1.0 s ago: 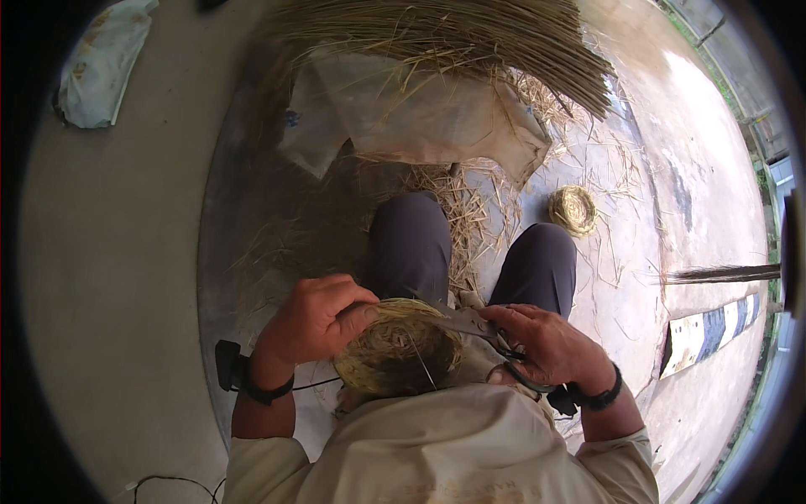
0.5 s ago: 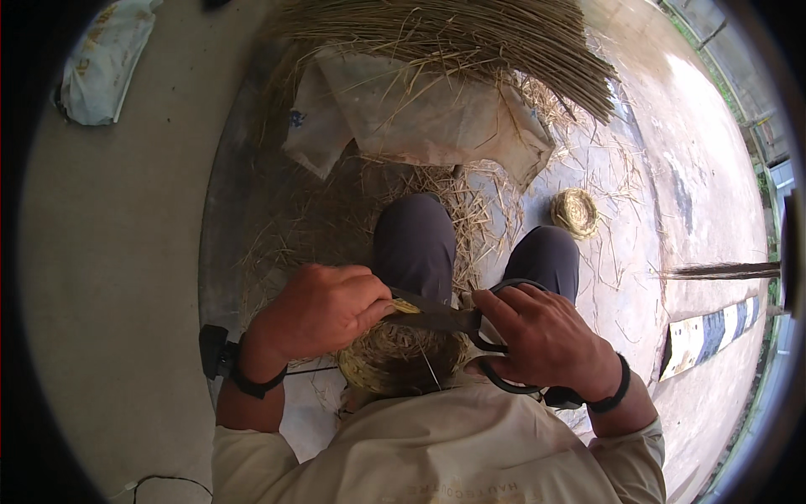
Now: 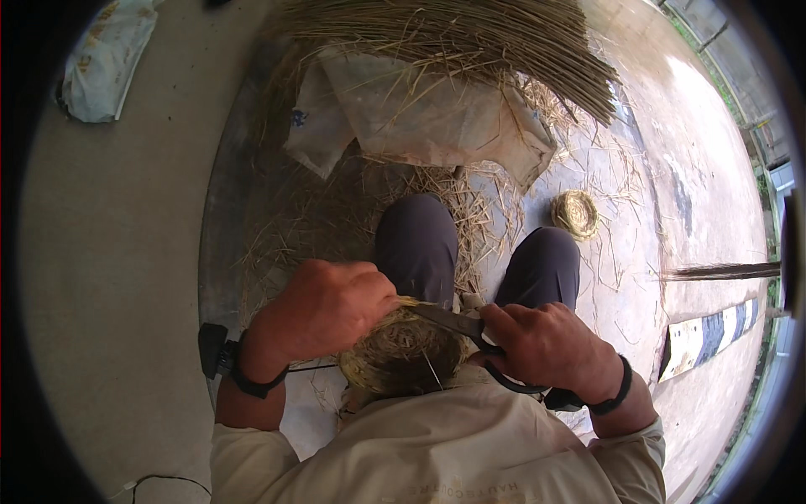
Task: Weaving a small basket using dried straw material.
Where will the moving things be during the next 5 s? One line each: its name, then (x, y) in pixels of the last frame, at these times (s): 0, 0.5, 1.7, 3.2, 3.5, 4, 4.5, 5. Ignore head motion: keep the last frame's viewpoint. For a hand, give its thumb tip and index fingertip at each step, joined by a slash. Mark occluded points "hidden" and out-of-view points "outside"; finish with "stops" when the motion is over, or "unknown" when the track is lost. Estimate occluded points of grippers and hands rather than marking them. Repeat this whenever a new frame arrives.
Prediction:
woven straw basket: (401, 349) (398, 347) (378, 290) (403, 257) (398, 264) (403, 259) (438, 254) (598, 246)
black-handled scissors: (476, 330) (611, 297) (544, 366) stops
left hand: (389, 304)/(381, 297) (304, 273)/(303, 255) (344, 289)/(342, 236) (362, 237)/(372, 194) (359, 266)/(334, 213) (367, 284)/(349, 232) (408, 275)/(378, 211) (426, 253)/(425, 213)
right hand: (482, 362)/(496, 322) (601, 317)/(610, 302) (585, 307)/(578, 298) (449, 268)/(463, 252) (448, 269)/(464, 254) (450, 267)/(467, 255) (494, 277)/(502, 253) (616, 269)/(608, 278)

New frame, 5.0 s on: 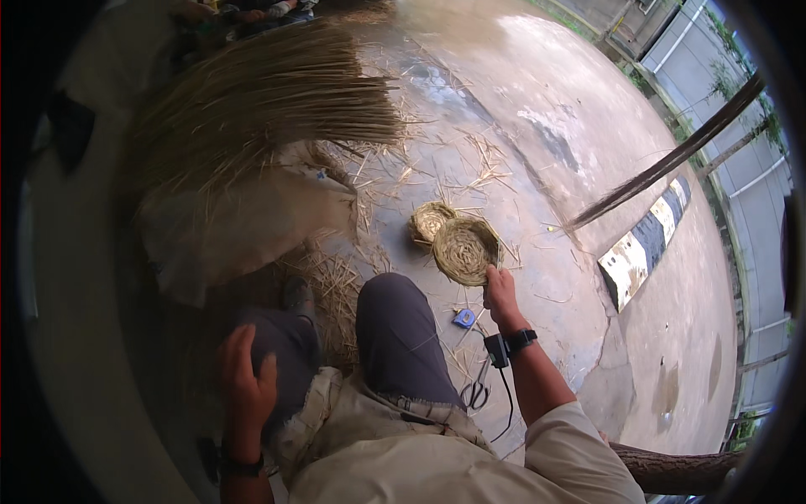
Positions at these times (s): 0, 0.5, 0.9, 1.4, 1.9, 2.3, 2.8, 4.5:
woven straw basket: (466, 249) (447, 227) (443, 229) (443, 228) (448, 227) (446, 224) (444, 221) hidden
left hand: (269, 359)/(250, 328) (258, 353)/(244, 332) (253, 355)/(241, 336) (250, 356)/(240, 344) stops
right hand: (490, 264)/(487, 276) (469, 235)/(466, 249) (440, 286)/(438, 293) (454, 244)/(456, 259) (452, 249)/(448, 256) (450, 249)/(445, 257) (450, 286)/(447, 291) (309, 167)/(311, 166)

